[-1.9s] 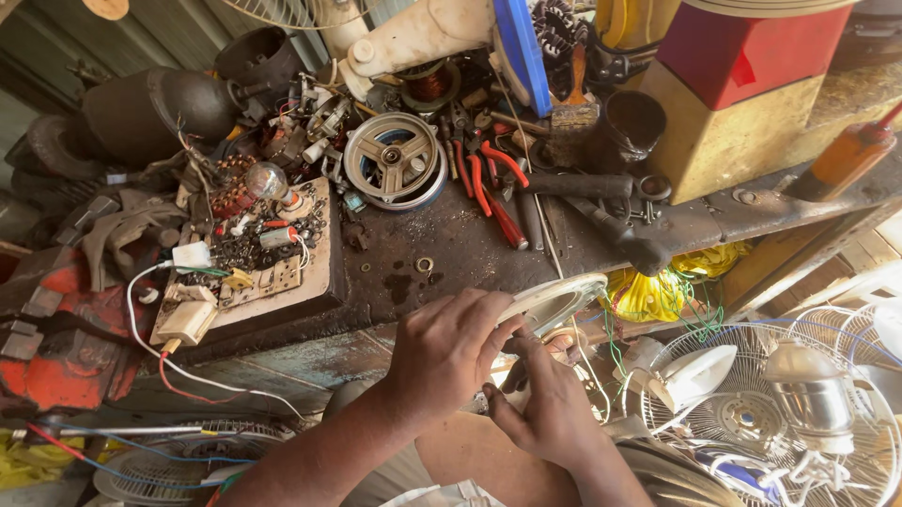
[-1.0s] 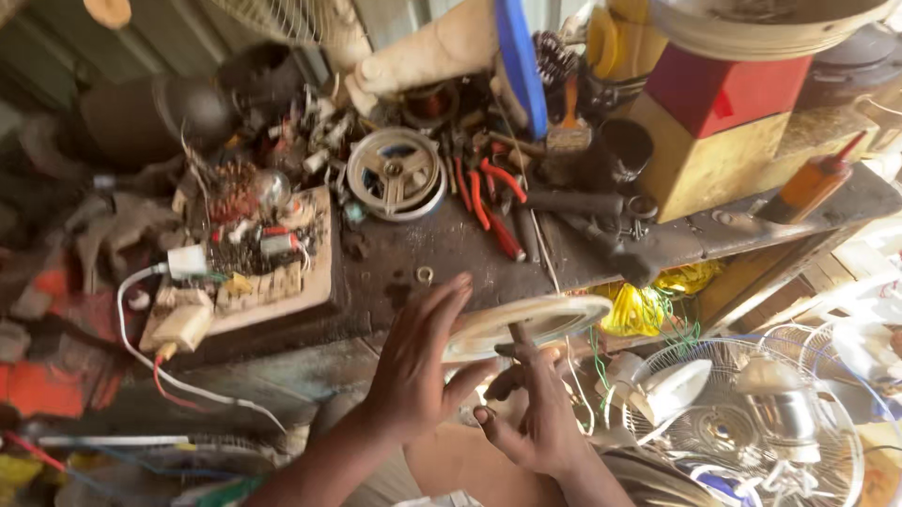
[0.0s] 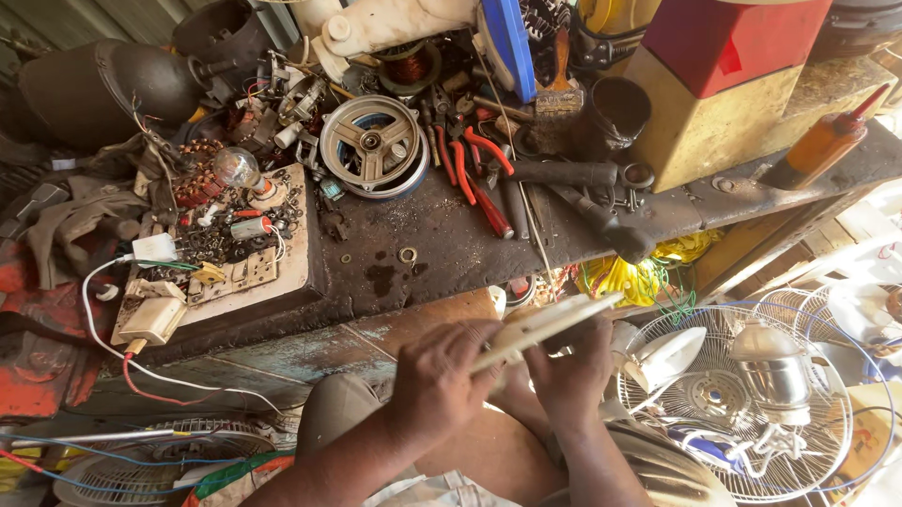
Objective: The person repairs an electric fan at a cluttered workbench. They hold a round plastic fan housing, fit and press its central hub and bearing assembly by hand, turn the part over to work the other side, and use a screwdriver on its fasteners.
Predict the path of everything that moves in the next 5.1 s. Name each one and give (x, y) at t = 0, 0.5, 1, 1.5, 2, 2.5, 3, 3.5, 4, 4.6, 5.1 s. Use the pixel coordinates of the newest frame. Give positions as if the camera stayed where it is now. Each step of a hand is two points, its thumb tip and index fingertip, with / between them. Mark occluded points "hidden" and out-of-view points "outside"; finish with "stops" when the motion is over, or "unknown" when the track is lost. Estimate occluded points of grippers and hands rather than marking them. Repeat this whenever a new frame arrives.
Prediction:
round cream fan motor housing: (543, 328) (570, 344) (639, 309) (642, 302) (569, 304) (620, 279) (632, 236) (581, 258) (527, 244) (457, 260) (459, 273)
left hand: (503, 357)/(494, 325) (541, 384)/(533, 343) (518, 357)/(521, 281) (419, 396)/(369, 295) (486, 387)/(485, 318) (466, 313)/(467, 268) (361, 330)/(355, 305) (381, 327)/(378, 300) (371, 323)/(367, 294) (400, 321)/(362, 242) (500, 288)/(508, 265)
right hand: (523, 334)/(564, 323) (554, 329)/(546, 314) (621, 301)/(629, 280) (610, 296)/(691, 283) (562, 278)/(575, 267) (597, 261)/(602, 261) (617, 224)/(619, 217) (572, 245)/(563, 238) (518, 238)/(531, 213) (478, 258)/(493, 243) (502, 271)/(516, 251)

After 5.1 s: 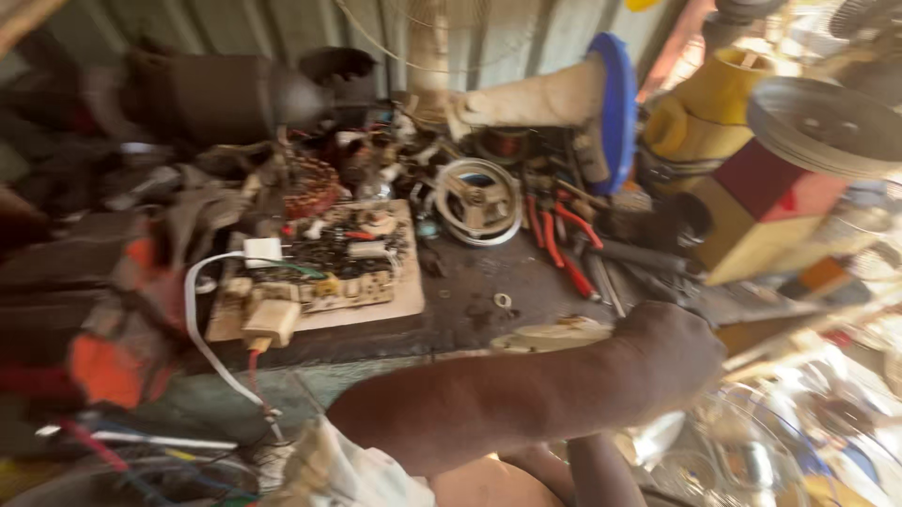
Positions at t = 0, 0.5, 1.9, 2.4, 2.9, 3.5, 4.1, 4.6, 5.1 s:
round cream fan motor housing: (571, 338) (663, 334) (528, 375) (537, 355) (512, 370) (567, 365) (579, 372) (591, 364) (565, 339)
left hand: (626, 353)/(636, 336) (496, 394)/(482, 347) (485, 415)/(477, 350) unknown
right hand: (601, 342)/(611, 328) (659, 329)/(680, 315) (528, 367)/(535, 357) (522, 369)/(531, 362) (516, 381)/(530, 364) (516, 384)/(530, 367) (565, 363)/(577, 346) (581, 359)/(582, 349) (608, 344)/(626, 306)

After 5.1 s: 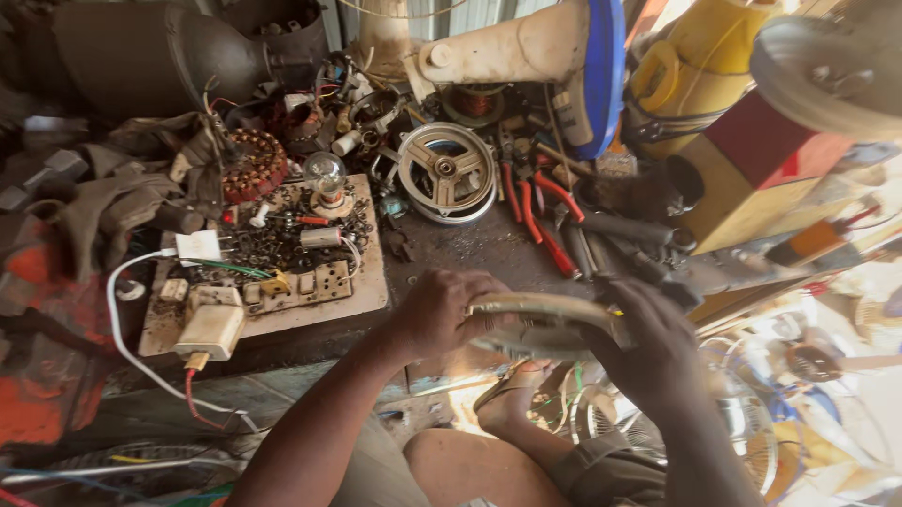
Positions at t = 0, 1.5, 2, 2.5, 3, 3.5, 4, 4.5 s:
round cream fan motor housing: (544, 323) (500, 318) (474, 334) (463, 244) (490, 262) (537, 240) (529, 250) (525, 241)
left hand: (512, 316)/(510, 296) (519, 308)/(526, 333) (515, 319)/(529, 300) (461, 233)/(473, 235) (492, 250)/(506, 257) (538, 230)/(544, 203) (541, 235)/(549, 207) (535, 229)/(537, 198)
right hand: (589, 327)/(610, 286) (533, 360)/(545, 354) (476, 409)/(472, 381) (570, 350)/(632, 287) (610, 310)/(632, 287) (613, 244)/(626, 228) (639, 257)/(632, 245) (508, 317)/(556, 274)

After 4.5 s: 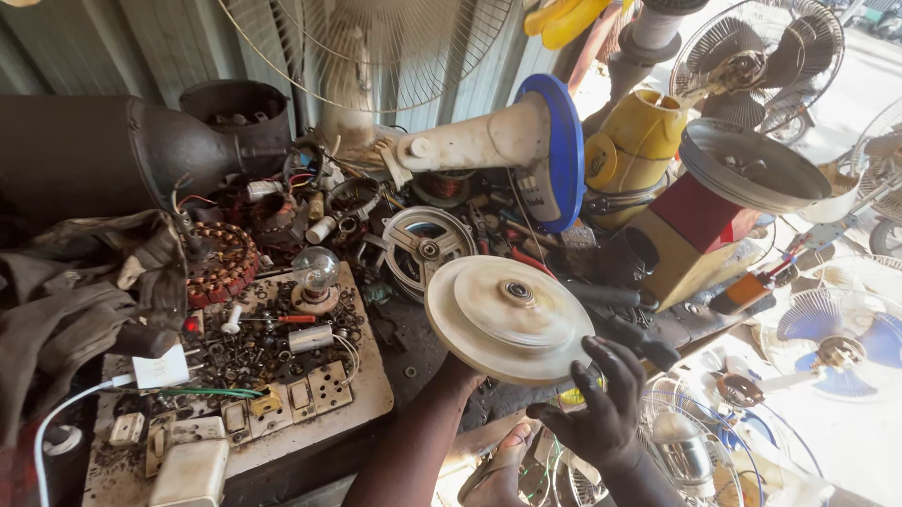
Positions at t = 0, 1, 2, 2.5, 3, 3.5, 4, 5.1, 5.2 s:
round cream fan motor housing: (510, 318) (481, 320) (472, 312) hidden hidden hidden hidden (497, 313) (491, 312)
left hand: (521, 307)/(514, 274) (497, 319)/(487, 284) (480, 301)/(474, 274) unknown
right hand: (528, 408)/(577, 360) (511, 392)/(507, 370) (593, 357)/(612, 333) (575, 312)/(581, 302) (565, 315)/(573, 302) (583, 326)/(584, 310) (518, 391)/(548, 339) (535, 365)/(532, 342) (524, 345)/(514, 337)

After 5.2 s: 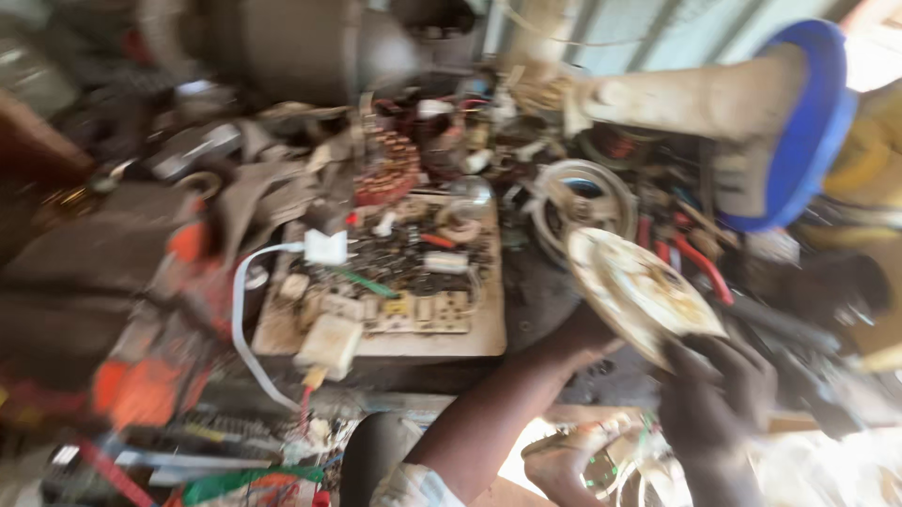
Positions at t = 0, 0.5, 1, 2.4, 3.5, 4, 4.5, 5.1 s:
round cream fan motor housing: (645, 300) (621, 299) (604, 298) (649, 300) (650, 298) (632, 300) (597, 279) (609, 282)
right hand: (674, 348)/(664, 335) (797, 369)/(857, 351) (762, 394)/(801, 381) (663, 384)/(737, 357) (620, 376)/(647, 349) (607, 349)/(615, 309) (736, 404)/(796, 388) (697, 394)/(756, 368)

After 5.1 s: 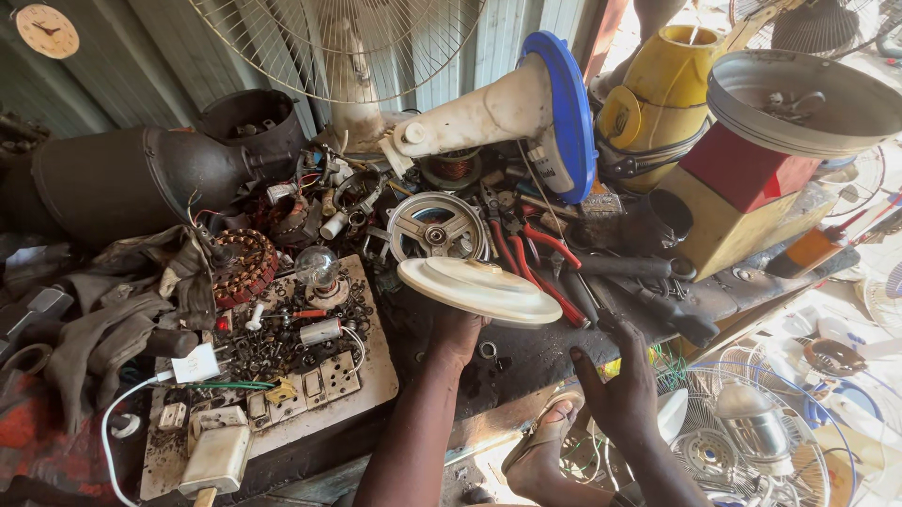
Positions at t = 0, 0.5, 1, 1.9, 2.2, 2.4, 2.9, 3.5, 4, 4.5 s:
round cream fan motor housing: (479, 289) (485, 291) (489, 293) (488, 293) (489, 295) (489, 302) (506, 295) (510, 302) (511, 303) (517, 303)
left hand: (487, 285)/(491, 283) (492, 289)/(496, 284) (495, 286)/(501, 282) (499, 290)/(501, 285) (504, 287)/(507, 286) (485, 287)/(499, 283) (505, 290)/(502, 305) (509, 299)/(519, 294) (522, 294)/(532, 303) (523, 294)/(528, 314)
right hand: (575, 356)/(606, 315) (564, 361)/(593, 316) (556, 361)/(589, 313) (556, 344)/(566, 328) (550, 342)/(552, 321) (481, 354)/(470, 325) (609, 345)/(645, 320) (577, 365)/(608, 328) (547, 374)/(585, 326) (546, 375)/(586, 328)

